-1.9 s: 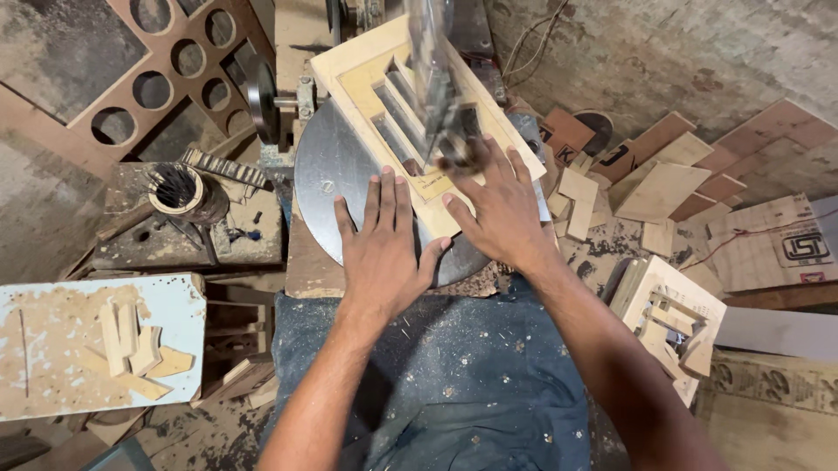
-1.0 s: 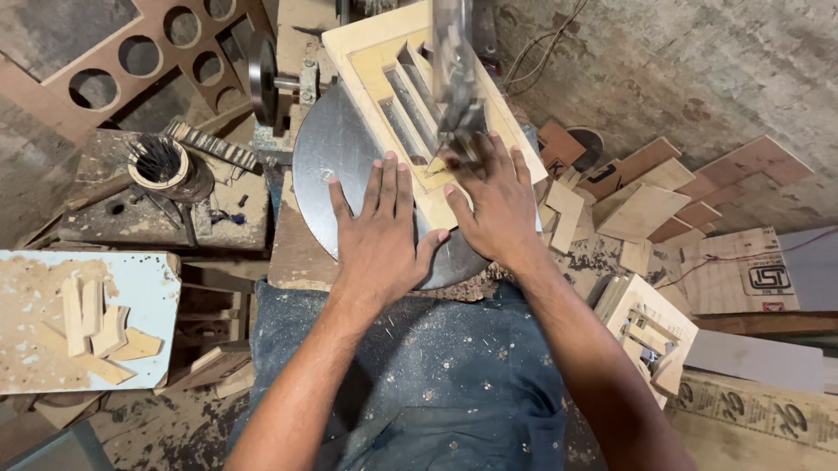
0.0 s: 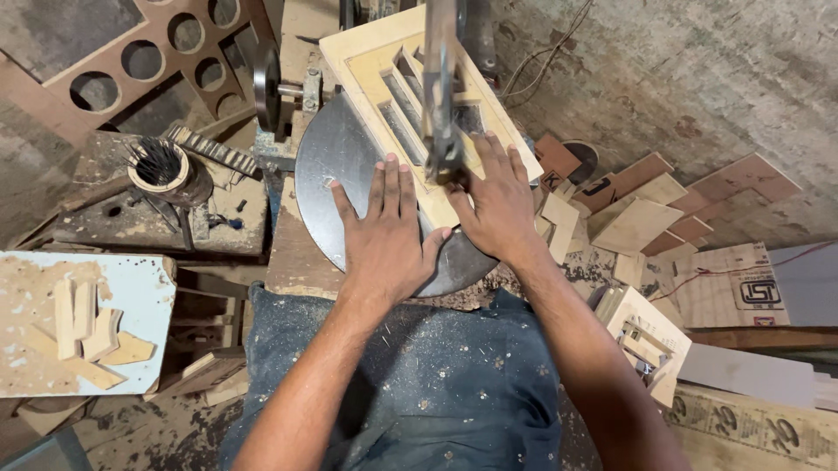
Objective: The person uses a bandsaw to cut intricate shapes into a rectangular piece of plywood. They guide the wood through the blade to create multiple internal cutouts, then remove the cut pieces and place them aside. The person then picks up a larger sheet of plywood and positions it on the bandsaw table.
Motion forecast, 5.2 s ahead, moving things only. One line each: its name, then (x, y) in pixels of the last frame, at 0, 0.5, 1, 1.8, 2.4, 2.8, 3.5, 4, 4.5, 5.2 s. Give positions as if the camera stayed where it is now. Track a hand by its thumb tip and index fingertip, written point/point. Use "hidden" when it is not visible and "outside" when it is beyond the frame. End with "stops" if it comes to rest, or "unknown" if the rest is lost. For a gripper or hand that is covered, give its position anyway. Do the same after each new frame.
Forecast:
rectangular plywood panel with cutouts: (431, 115) (427, 112) (425, 113) (468, 128) (474, 129) (474, 129) (475, 127) (478, 139) (483, 145) (503, 189)
left hand: (444, 226)/(398, 167) (443, 223)/(396, 165) (434, 222)/(389, 166) (420, 229)/(407, 156) (418, 227)/(409, 155) (420, 224)/(411, 154) (461, 270)/(423, 210) (455, 272)/(412, 211) (448, 265)/(405, 205) (441, 252)/(393, 190)
right hand: (451, 188)/(453, 168) (449, 188)/(455, 173) (441, 188)/(443, 165) (430, 224)/(449, 173) (427, 224)/(448, 171) (431, 221)/(454, 179) (469, 189)/(477, 152) (462, 174)/(466, 140) (459, 181)/(464, 139) (465, 209)/(485, 152)

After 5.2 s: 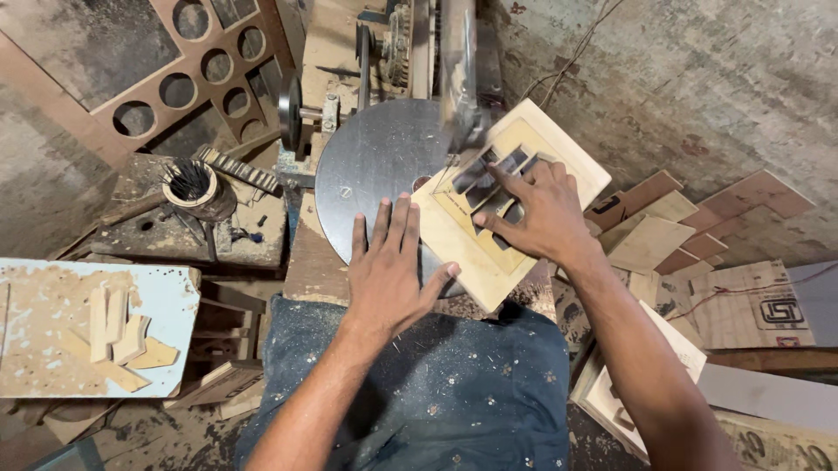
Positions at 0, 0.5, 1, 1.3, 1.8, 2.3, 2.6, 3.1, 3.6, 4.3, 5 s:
rectangular plywood panel with cutouts: (511, 204) (494, 253) (488, 256) (486, 255) (486, 253) (487, 250) (488, 255) (503, 212) (493, 174) (473, 156) (432, 142)
left hand: (452, 263)/(407, 206) (416, 230)/(406, 185) (412, 231)/(407, 184) (412, 230)/(407, 184) (411, 224)/(406, 179) (412, 222)/(405, 177) (411, 227)/(402, 183) (433, 251)/(399, 198) (447, 265)/(406, 216) (461, 273)/(420, 221) (487, 277)/(435, 226)
right hand: (475, 223)/(494, 170) (479, 275)/(512, 220) (552, 275)/(594, 239) (551, 274)/(594, 234) (547, 269)/(590, 231) (542, 264)/(585, 225) (544, 269)/(591, 235) (442, 285)/(477, 245) (454, 247)/(484, 214) (462, 219)/(472, 196) (467, 209)/(461, 176)

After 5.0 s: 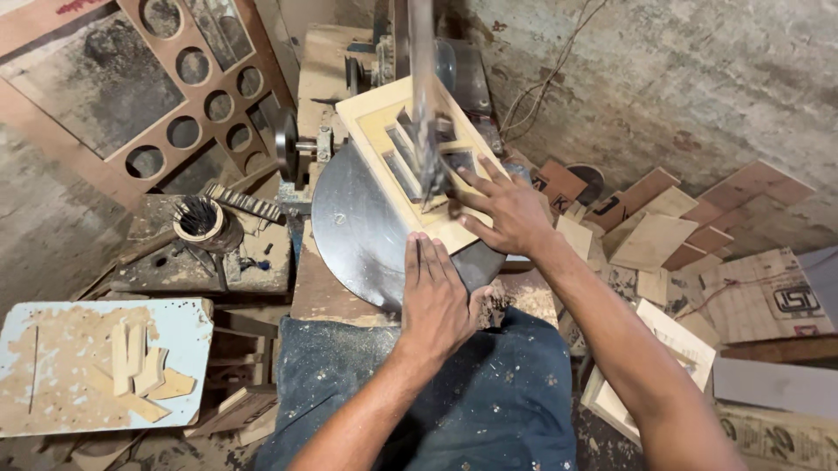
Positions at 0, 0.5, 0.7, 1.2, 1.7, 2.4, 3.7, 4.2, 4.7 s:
rectangular plywood panel with cutouts: (426, 160) (427, 185) (435, 201) (441, 211) (434, 217) (463, 227) (460, 224) stops
left hand: (488, 287)/(434, 240) (492, 321)/(435, 271) (441, 312)/(427, 289) (390, 226)/(365, 185) (361, 232)/(354, 197) (387, 229)/(381, 199) (451, 222)/(443, 216) (448, 218)/(441, 214) (445, 210)/(441, 209)
right hand: (464, 221)/(457, 190) (464, 250)/(454, 222) (471, 261)/(457, 229) (550, 229)/(553, 211) (513, 212)/(512, 216) (543, 251)/(550, 239) (448, 123)/(479, 90) (443, 156)/(465, 134) (448, 93)/(495, 44)

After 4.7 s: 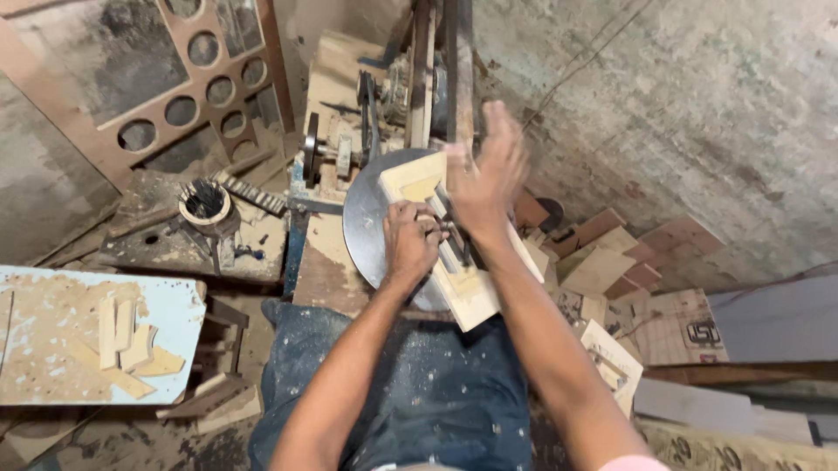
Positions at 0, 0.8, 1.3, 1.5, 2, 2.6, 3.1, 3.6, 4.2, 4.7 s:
rectangular plywood panel with cutouts: (461, 235) (457, 236) (456, 236) (452, 234) (458, 240) (453, 249) (439, 266) (450, 262) (446, 265) (443, 266)
left hand: (447, 227)/(444, 225) (444, 231)/(441, 229) (419, 229)/(426, 200) (386, 186)/(375, 147) (395, 188)/(381, 175) (447, 250)/(436, 203) (424, 226)/(433, 165) (390, 227)/(382, 185) (412, 224)/(407, 193) (441, 221)/(435, 186)
right hand: (478, 132)/(516, 97) (440, 146)/(493, 116) (530, 181)/(512, 155) (525, 236)/(555, 227) (539, 240)/(518, 252) (526, 266)/(503, 270) (514, 281)/(494, 281) (516, 263)/(528, 256) (465, 149)/(461, 128) (452, 157)/(454, 146)

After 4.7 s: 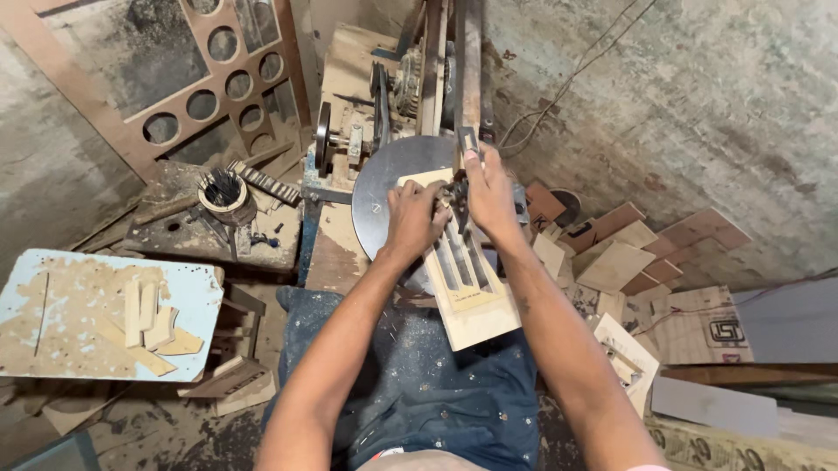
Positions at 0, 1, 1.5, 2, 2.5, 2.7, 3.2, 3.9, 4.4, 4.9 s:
rectangular plywood panel with cutouts: (458, 255) (472, 267) (471, 259) (468, 256) (468, 255) (465, 260) (463, 208) (429, 189) (432, 187) (424, 186)
left hand: (457, 210)/(451, 176) (465, 226)/(463, 202) (462, 212)/(461, 189) (452, 206)/(460, 186) (453, 214)/(458, 197) (448, 229)/(433, 183) (438, 278)/(418, 240) (431, 280)/(405, 217) (433, 280)/(412, 215) (427, 275)/(404, 208)
right hand: (468, 145)/(471, 136) (462, 138)/(490, 122) (464, 136)/(489, 116) (456, 126)/(486, 109) (462, 239)/(462, 222) (477, 212)/(471, 209) (482, 185)/(493, 160) (480, 276)/(497, 231) (499, 239)/(507, 226) (440, 226)/(435, 214)

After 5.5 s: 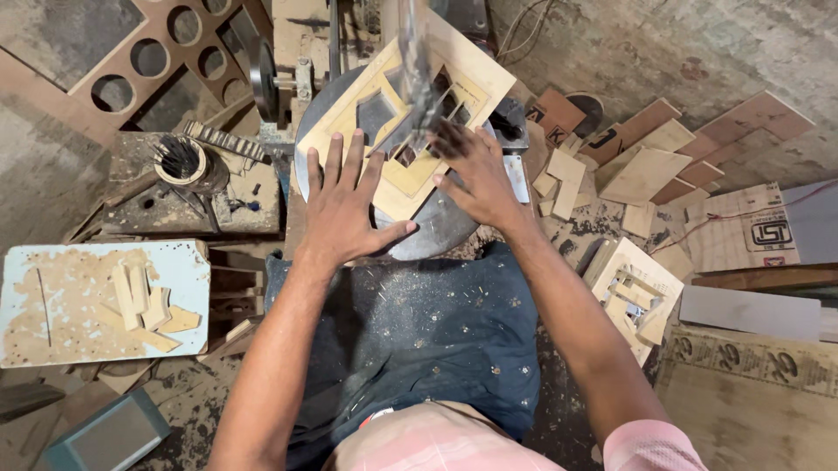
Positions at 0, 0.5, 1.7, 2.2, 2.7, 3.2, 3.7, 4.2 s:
rectangular plywood panel with cutouts: (406, 115) (406, 116) (413, 115) (411, 112) (410, 106) (406, 101) stops
left hand: (416, 226)/(377, 149) (414, 227)/(379, 150) (403, 220)/(383, 141) (406, 213)/(382, 139) (407, 209)/(381, 132) (406, 205)/(381, 130) (404, 201)/(379, 126) (405, 198)/(383, 120)
right hand: (431, 177)/(429, 137) (420, 198)/(423, 149) (422, 186)/(430, 145) (425, 179)/(433, 151) (422, 173)/(429, 143) (421, 170)/(435, 147) (421, 166)/(433, 140) (424, 162)/(435, 138)

